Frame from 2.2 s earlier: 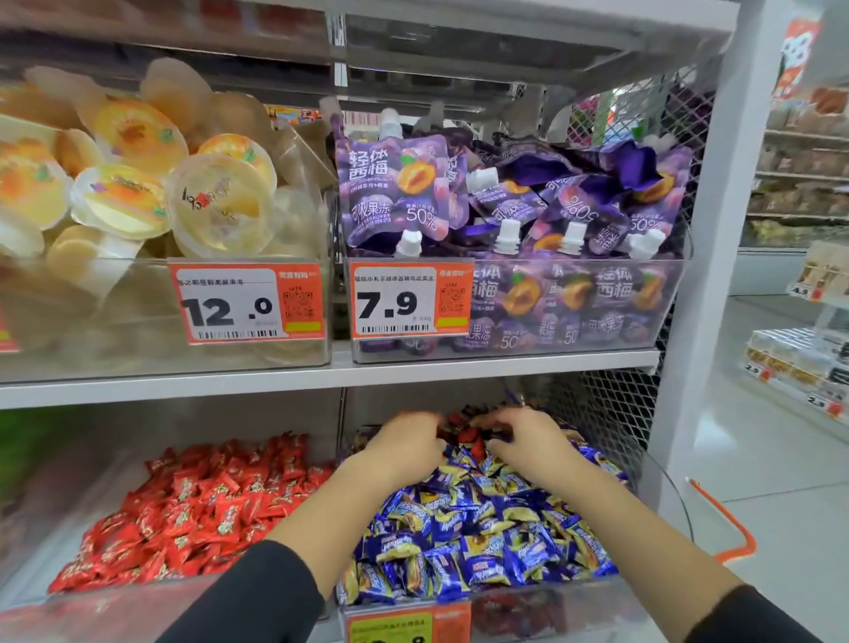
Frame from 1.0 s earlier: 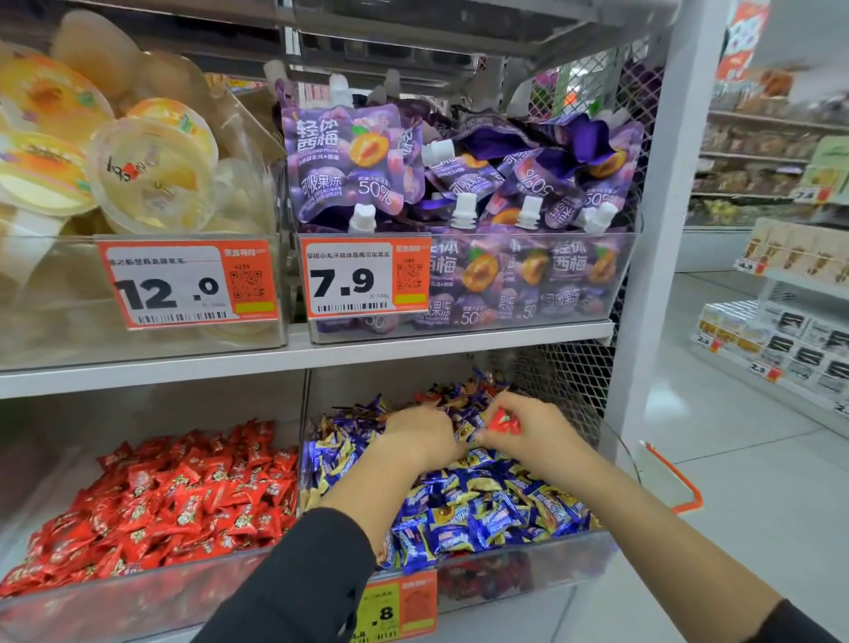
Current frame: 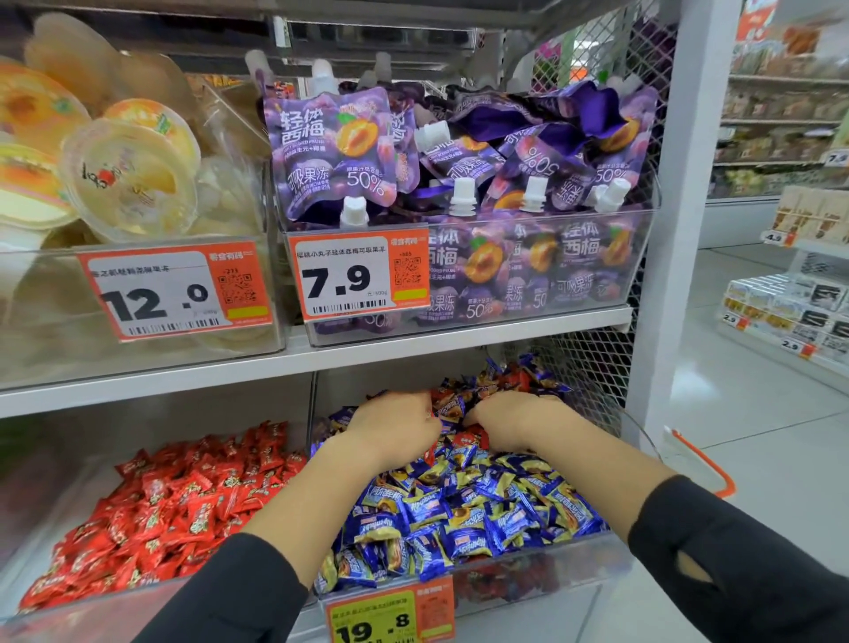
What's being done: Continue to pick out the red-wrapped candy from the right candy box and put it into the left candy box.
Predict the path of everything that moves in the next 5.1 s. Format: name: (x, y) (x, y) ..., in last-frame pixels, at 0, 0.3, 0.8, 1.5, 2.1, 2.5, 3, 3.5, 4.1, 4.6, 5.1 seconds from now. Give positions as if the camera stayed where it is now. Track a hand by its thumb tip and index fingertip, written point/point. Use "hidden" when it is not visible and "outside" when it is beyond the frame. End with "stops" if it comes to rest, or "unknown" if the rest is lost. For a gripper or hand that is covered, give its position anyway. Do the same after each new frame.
handful of red-wrapped candies: (425, 412) (425, 398) (423, 433) (391, 418) (167, 460) hidden hidden hidden hidden hidden hidden
handful of red-wrapped candies: (489, 409) (480, 413) (494, 396) (455, 433) (237, 458) hidden hidden hidden hidden hidden hidden
left hand: (433, 414)/(426, 421) (435, 395)/(420, 417) (428, 434)/(413, 437) (415, 412)/(399, 411) (145, 412)/(165, 416) (174, 438)/(191, 442) (462, 447)/(468, 432) (660, 538)/(627, 508) (463, 429)/(450, 421) (602, 528)/(587, 490) (536, 428)/(541, 400)
right hand: (494, 433)/(464, 421) (473, 416)/(459, 409) (465, 406)/(484, 398) (456, 429)/(442, 422) (204, 474)/(218, 465) (258, 449)/(259, 437) (572, 424)/(561, 418) (647, 446)/(618, 470) (634, 449)/(626, 483) (635, 454)/(631, 492) (637, 453)/(626, 483)

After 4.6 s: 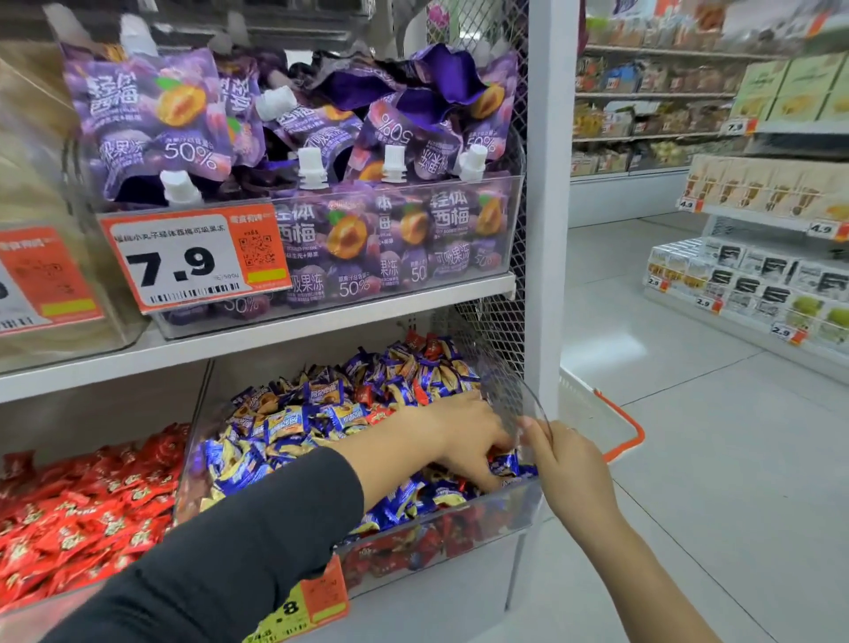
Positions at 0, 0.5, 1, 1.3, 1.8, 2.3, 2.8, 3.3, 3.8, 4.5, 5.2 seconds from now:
handful of red-wrapped candies: hidden hidden hidden hidden hidden hidden hidden hidden (282, 410) (274, 414) (300, 417)
left hand: (501, 488)/(494, 454) (445, 401)/(452, 373) (478, 426)/(474, 415) (481, 479)/(484, 448) (432, 388)/(430, 353) (378, 391)/(384, 362) (325, 415)/(314, 384) (329, 440)/(320, 406) (282, 408)/(294, 387) (280, 409)/(285, 407) (299, 410)/(294, 415)
right hand: (527, 415)/(527, 451) (528, 413)/(523, 443) (529, 415)/(525, 443) (527, 414)/(526, 445) (528, 417)/(523, 445) (535, 415)/(535, 400) (298, 548)/(271, 506) (410, 462)/(391, 464) (340, 456)/(347, 435) (296, 439)/(297, 428) (317, 430)/(303, 383)

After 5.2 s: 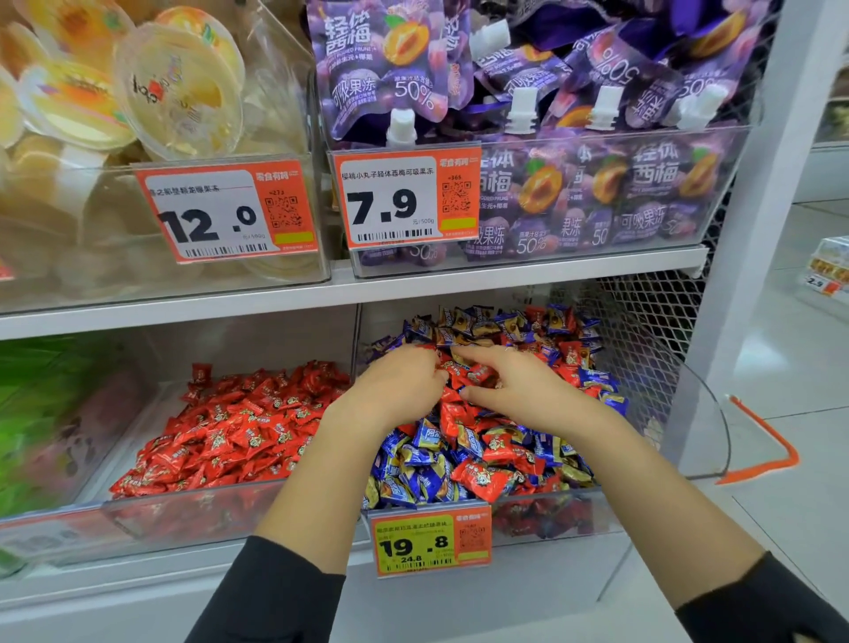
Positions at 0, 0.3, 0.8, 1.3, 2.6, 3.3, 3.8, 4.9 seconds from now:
handful of red-wrapped candies: (442, 371) (442, 385) (419, 366) (447, 376) (238, 389) hidden hidden hidden
handful of red-wrapped candies: (475, 374) (464, 381) (535, 333) (509, 391) (264, 373) hidden hidden hidden
handful of red-wrapped candies: hidden hidden hidden hidden hidden hidden (458, 415) (496, 474)
handful of red-wrapped candies: hidden hidden hidden hidden hidden (499, 464) (577, 400) (573, 472)
left hand: (444, 364)/(433, 369) (458, 397)/(441, 369) (436, 363)/(437, 374) (468, 384)/(464, 373) (245, 359)/(243, 362) (422, 390)/(410, 368) (450, 406)/(468, 414) (531, 503)/(514, 479)
right hand: (460, 386)/(447, 339) (456, 386)/(440, 347) (500, 322)/(527, 353) (486, 414)/(482, 388) (232, 395)/(252, 364) (464, 484)/(469, 454) (554, 408)/(555, 409) (535, 489)/(521, 485)

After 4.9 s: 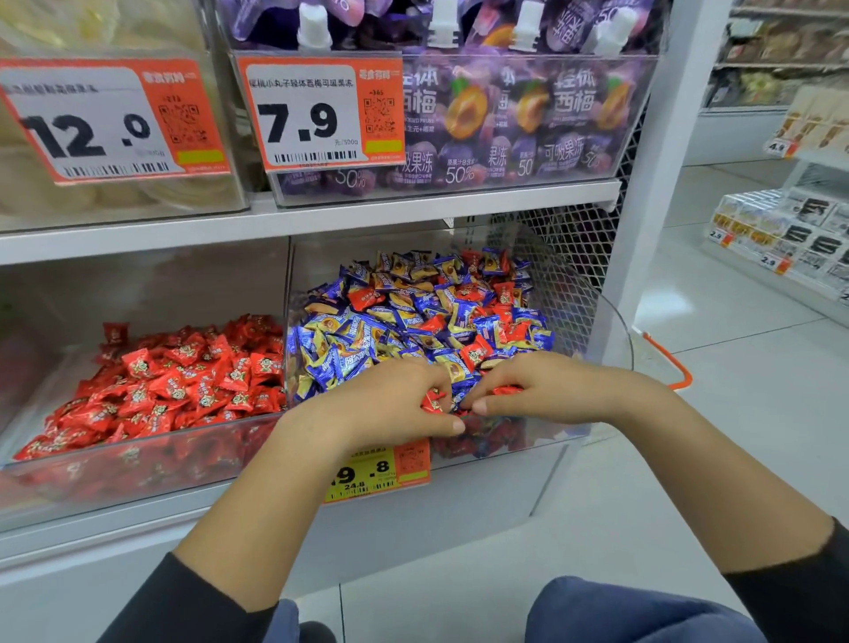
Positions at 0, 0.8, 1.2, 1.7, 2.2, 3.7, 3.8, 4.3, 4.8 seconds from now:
handful of red-wrapped candies: (432, 400) (433, 404) (423, 389) (435, 386) (396, 332) (440, 321) (440, 325) (425, 317) (356, 310)
handful of red-wrapped candies: (503, 392) (501, 393) (520, 364) (494, 383) (496, 395) (534, 292) (500, 298) (489, 300) (436, 267)
left hand: (465, 422)/(449, 404) (462, 438)/(453, 422) (451, 409)/(450, 414) (449, 399)/(453, 402) (429, 333)/(420, 346) (443, 324)/(428, 324) (439, 323)/(436, 324) (431, 313)/(427, 321) (373, 303)/(365, 313)
right hand: (468, 410)/(457, 410) (470, 424)/(477, 412) (481, 382)/(500, 386) (455, 395)/(463, 407) (457, 432)/(473, 425) (516, 296)/(504, 285) (491, 317)/(479, 276) (480, 314)/(465, 290) (411, 281)/(417, 279)

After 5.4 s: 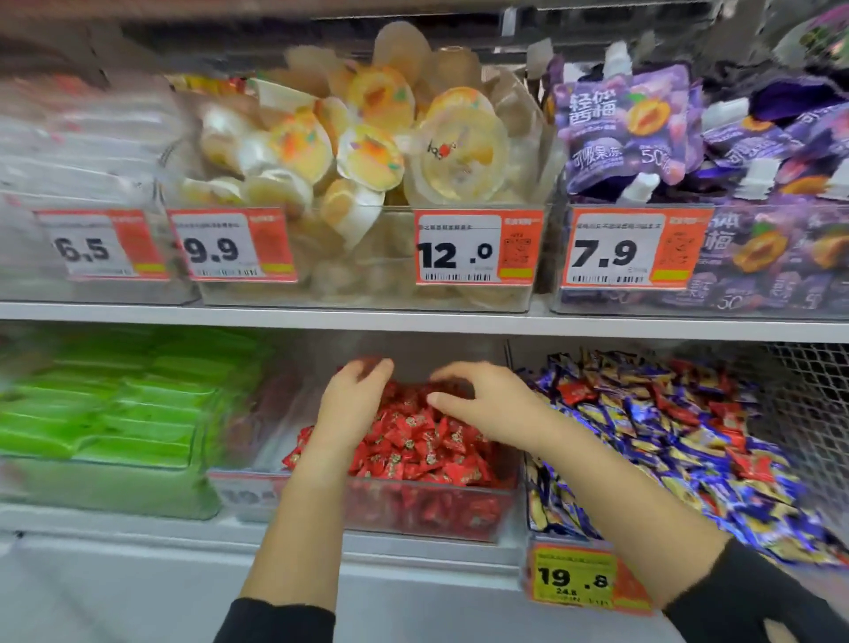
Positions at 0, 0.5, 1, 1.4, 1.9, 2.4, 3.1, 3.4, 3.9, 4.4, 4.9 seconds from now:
handful of red-wrapped candies: hidden hidden hidden hidden (662, 431) (616, 396) (653, 428) (643, 414) (625, 389) (650, 393) (687, 408)
handful of red-wrapped candies: hidden hidden hidden hidden hidden hidden (721, 431) (703, 423) (688, 426) (703, 428) (715, 448)
left hand: (390, 361)/(384, 359) (600, 381)/(610, 375) (625, 416)/(608, 373) (596, 416)/(598, 366) (679, 441)/(660, 428) (627, 395)/(617, 400) (655, 433)/(646, 421) (652, 428)/(639, 419) (625, 386)/(633, 389) (655, 390)/(638, 409) (696, 399)/(680, 399)
right hand: (426, 399)/(431, 375) (724, 418)/(719, 391) (701, 456)/(670, 394) (670, 448)/(640, 385) (701, 416)/(685, 391) (672, 534)/(753, 537) (735, 430)/(744, 443) (687, 426)/(684, 404) (675, 438)/(650, 422) (693, 438)/(669, 426) (688, 454)/(670, 437)

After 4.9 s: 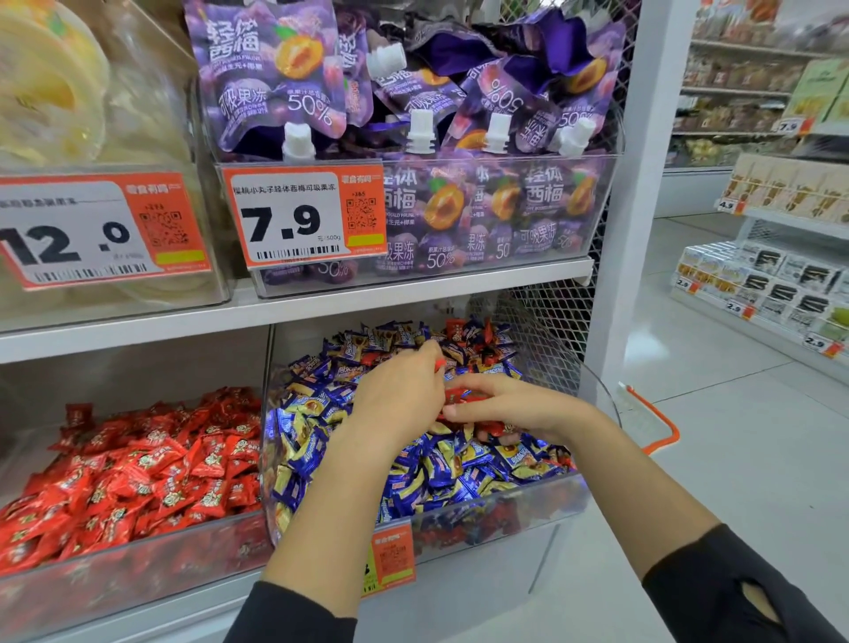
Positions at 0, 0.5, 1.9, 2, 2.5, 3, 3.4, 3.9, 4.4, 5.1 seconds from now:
handful of red-wrapped candies: (439, 365) hidden (198, 389) (116, 399) hidden hidden hidden hidden hidden hidden
handful of red-wrapped candies: (463, 396) (460, 397) (304, 393) (221, 399) hidden hidden hidden hidden hidden hidden
red-wrapped candy: hidden hidden hidden hidden hidden hidden hidden hidden (410, 400) (394, 389)
left hand: (442, 356)/(436, 357) (430, 390)/(445, 385) (213, 364)/(210, 397) (135, 376)/(139, 402) (69, 392)/(81, 387) (383, 389)/(370, 361) (397, 408)/(375, 369) (368, 372)/(347, 345) (427, 390)/(414, 363) (387, 378)/(401, 368)
right hand: (440, 410)/(430, 396) (446, 399)/(447, 409) (289, 382)/(278, 370) (206, 389)/(198, 380) (238, 401)/(220, 396) (463, 378)/(462, 362) (439, 330)/(450, 325) (390, 370)/(375, 358) (459, 392)/(439, 378) (486, 361)/(489, 352)

